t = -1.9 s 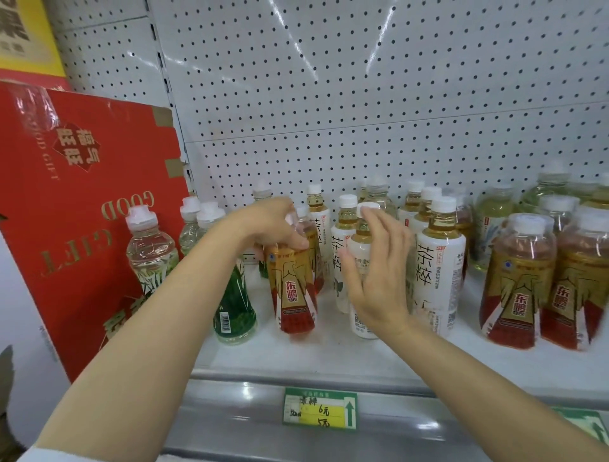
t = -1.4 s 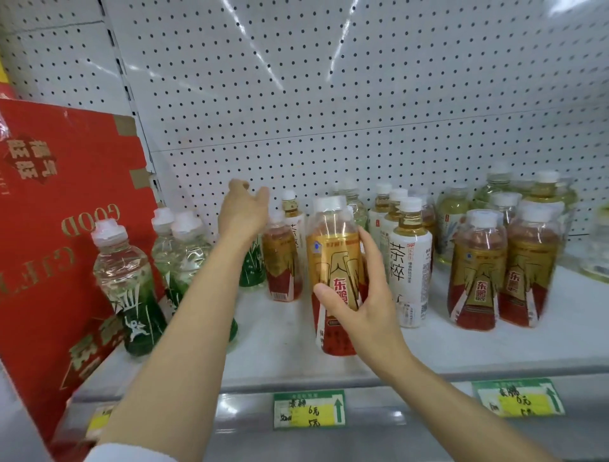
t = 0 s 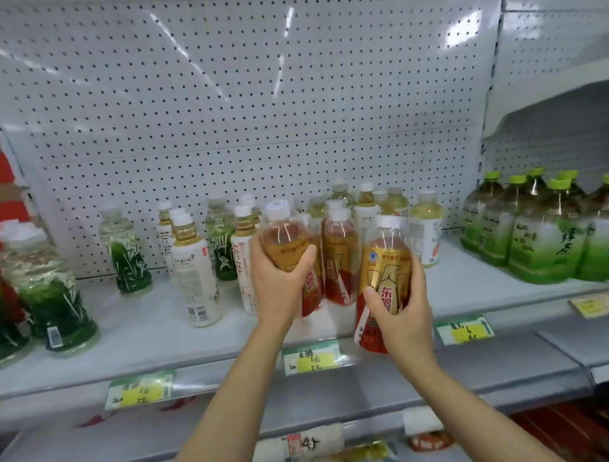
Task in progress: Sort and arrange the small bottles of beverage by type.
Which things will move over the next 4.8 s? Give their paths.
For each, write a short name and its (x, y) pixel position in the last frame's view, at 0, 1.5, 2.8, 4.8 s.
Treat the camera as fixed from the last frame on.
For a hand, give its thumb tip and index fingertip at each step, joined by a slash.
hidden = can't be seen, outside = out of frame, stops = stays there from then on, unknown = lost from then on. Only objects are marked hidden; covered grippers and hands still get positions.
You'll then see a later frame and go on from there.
red and gold energy drink bottle: (385, 286) (337, 276) stops
red and gold energy drink bottle: (287, 255) (307, 276) (293, 262) (293, 262)
white-label tea bottle: (366, 217) (366, 217) (416, 241) hidden
left hand: (316, 246)/(281, 225) (362, 274)/(325, 221) (404, 200)/(405, 194) unknown
right hand: (363, 288)/(403, 246) (416, 250)/(443, 224) (400, 239)/(410, 204) unknown

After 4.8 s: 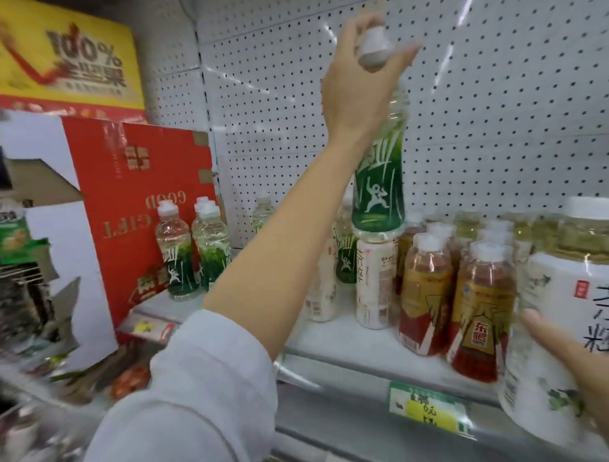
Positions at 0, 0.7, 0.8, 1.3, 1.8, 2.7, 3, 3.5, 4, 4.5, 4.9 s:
white-label tea bottle: hidden (353, 333) (318, 324) (271, 305) (281, 292) (296, 282) (306, 282) (314, 280) (306, 270) (300, 257) (301, 257)
white-label tea bottle: hidden (306, 251) (306, 251) (306, 251) (306, 251) (306, 251) (306, 251) (292, 243) (256, 227) stops
white-label tea bottle: (322, 276) (322, 276) (322, 276) (322, 276) (322, 276) (322, 276) (322, 276) (322, 276) (307, 262) (298, 245) (293, 242)
green sports drink bottle: hidden (227, 273) (225, 271) (217, 270) (216, 264) stops
green sports drink bottle: (346, 248) (346, 248) (346, 248) (346, 248) (346, 248) (346, 248) (346, 248) (346, 248) (346, 248) (346, 248) (345, 221)
green sports drink bottle: (264, 217) (264, 217) (264, 217) (264, 217) (264, 217) (245, 224) (223, 219) stops

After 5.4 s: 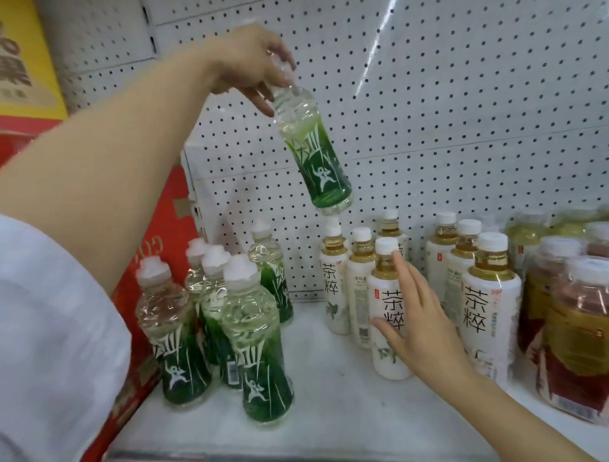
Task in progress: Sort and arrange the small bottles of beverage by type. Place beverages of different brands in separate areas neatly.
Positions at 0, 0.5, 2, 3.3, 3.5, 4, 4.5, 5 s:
red and gold energy drink bottle: (580, 341) (580, 341) (580, 341) (580, 341) (580, 341) (592, 338) (597, 357) (597, 357)
red and gold energy drink bottle: (547, 291) (547, 291) (547, 291) (547, 291) (547, 291) (573, 270) outside (566, 282)
white-label tea bottle: (390, 312) (390, 312) (380, 320) (382, 320) (381, 321) (383, 294) stops
white-label tea bottle: (490, 310) (490, 310) (430, 318) (419, 314) stops
white-label tea bottle: (462, 271) (462, 271) (462, 271) (436, 290) (444, 290) stops
green sports drink bottle: (312, 148) (266, 185) (264, 289) stops
left hand: (289, 83)/(295, 74) (247, 128)/(255, 121) (392, 324)/(401, 237) (419, 307)/(404, 227) (426, 307)/(402, 228) outside/(560, 255) outside/(556, 251) (585, 224)/(576, 240)
right hand: (368, 316)/(399, 250) (367, 313)/(399, 251) (400, 295)/(425, 229) (449, 227)/(415, 249) (462, 245)/(439, 252) outside outside outside

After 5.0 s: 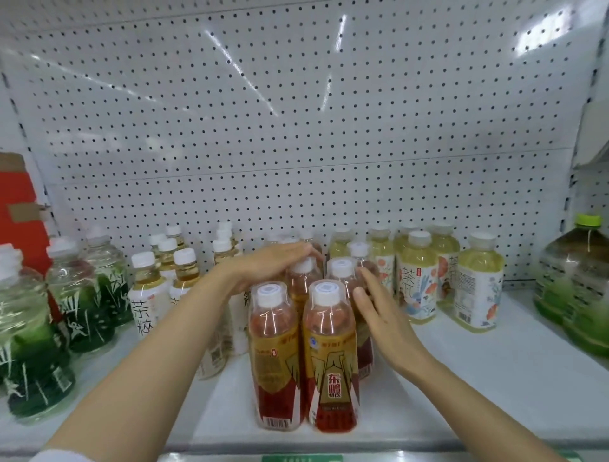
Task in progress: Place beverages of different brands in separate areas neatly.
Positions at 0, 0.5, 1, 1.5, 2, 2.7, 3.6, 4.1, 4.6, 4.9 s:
red and gold energy drink bottle: (303, 291) (288, 292) (288, 292) (288, 292) hidden hidden hidden hidden hidden hidden
red and gold energy drink bottle: (352, 310) (337, 295) stops
red and gold energy drink bottle: (363, 267) (363, 267) (325, 262) (322, 283) stops
yellow floral-label tea bottle: (341, 246) (341, 246) (341, 246) (341, 246) (341, 246) (351, 271) (499, 304) (502, 304) (503, 307) (504, 310)
yellow floral-label tea bottle: (382, 259) (382, 259) (382, 259) (382, 259) (382, 259) (382, 259) (379, 269) (378, 289) (451, 312) (459, 313)
yellow floral-label tea bottle: (478, 283) (478, 283) (478, 283) (477, 283) (471, 287) (467, 287) (483, 268) stops
left hand: (313, 243)/(325, 256) (308, 251)/(302, 234) (298, 259)/(300, 253) (411, 222)/(411, 208) (430, 239)/(424, 234) (344, 249)/(339, 237) (383, 235)/(375, 221) (383, 258)/(371, 250) (471, 268)/(455, 264) (494, 291)/(457, 251)
right hand: (356, 287)/(356, 260) (390, 255)/(387, 251) (349, 275)/(329, 279) (469, 259)/(490, 229) (455, 262)/(467, 230) (448, 265)/(466, 229) (474, 314)/(495, 270) (482, 310)/(507, 267) (488, 312)/(507, 268) (493, 315)/(511, 267)

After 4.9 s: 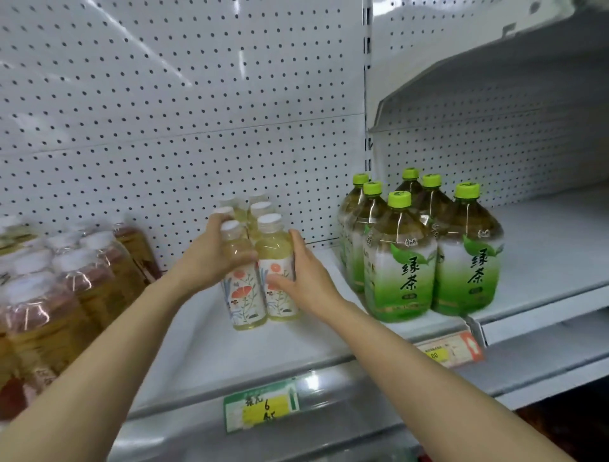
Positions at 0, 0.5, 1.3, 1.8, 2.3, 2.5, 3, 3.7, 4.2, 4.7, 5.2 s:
yellow floral-label tea bottle: (276, 269) (323, 262) (323, 262) (323, 262) (323, 262) (323, 262) (323, 262) (340, 267) (334, 269) (333, 264) (333, 264)
yellow floral-label tea bottle: (242, 278) (238, 274) (276, 263) (276, 263) (276, 263) (276, 263) (286, 267) (299, 256) (292, 235) stops
yellow floral-label tea bottle: (260, 224) (260, 224) (260, 224) (260, 224) (260, 224) (260, 224) (260, 224) (260, 224) (265, 247) (282, 242) (284, 217)
left hand: (257, 253)/(235, 220) (275, 283)/(226, 239) (354, 260)/(307, 224) (426, 274)/(369, 223) (415, 280)/(371, 231) (419, 278)/(371, 224) (288, 262)/(237, 238) (326, 269)/(297, 243) (279, 226)/(258, 197) (292, 204)/(282, 193) (243, 198)/(217, 182)
right hand: (263, 275)/(287, 229) (293, 305)/(307, 254) (374, 293)/(373, 260) (469, 260)/(490, 206) (469, 261)/(484, 208) (468, 259)/(486, 212) (391, 269)/(392, 228) (323, 237)/(321, 212) (310, 212)/(315, 185) (309, 228)/(314, 198) (304, 223)/(311, 196)

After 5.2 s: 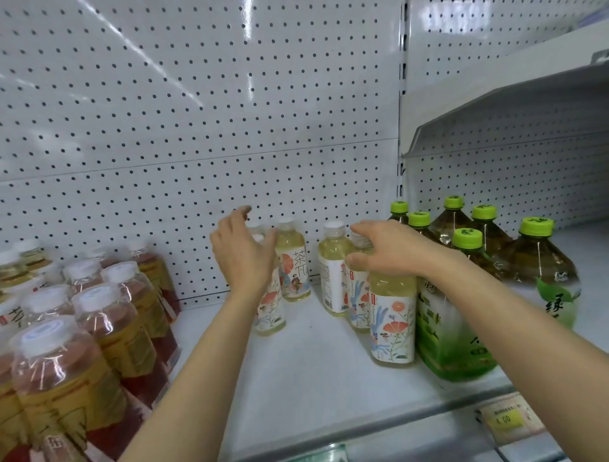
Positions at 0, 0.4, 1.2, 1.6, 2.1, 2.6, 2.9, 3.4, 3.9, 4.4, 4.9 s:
yellow floral-label tea bottle: (266, 291) (272, 294) (329, 318) (331, 333) (337, 333) (340, 337) (338, 334) (311, 288) (303, 282) stops
yellow floral-label tea bottle: hidden (253, 241) (258, 265) (261, 283) (267, 299) (253, 298) stops
yellow floral-label tea bottle: (291, 262) (291, 262) (291, 262) (291, 262) (291, 262) (291, 262) (293, 263) (284, 185) (228, 206) (240, 306) (256, 319)
left hand: (276, 227)/(248, 209) (288, 274)/(276, 257) (275, 258)/(252, 252) (274, 277)/(259, 263) (270, 290)/(263, 266) (283, 207)/(266, 189) (299, 235)/(285, 228) (266, 132)/(260, 117) (211, 143)/(205, 124) (226, 251)/(222, 230) (253, 274)/(250, 250)
right hand: (346, 256)/(349, 226) (297, 268)/(290, 225) (304, 350)/(322, 293) (304, 375)/(331, 312) (324, 376)/(340, 317) (334, 385)/(343, 324) (326, 370)/(337, 314) (299, 308)/(313, 278) (296, 303)/(308, 279) (284, 307)/(318, 275) (284, 311)/(316, 274)

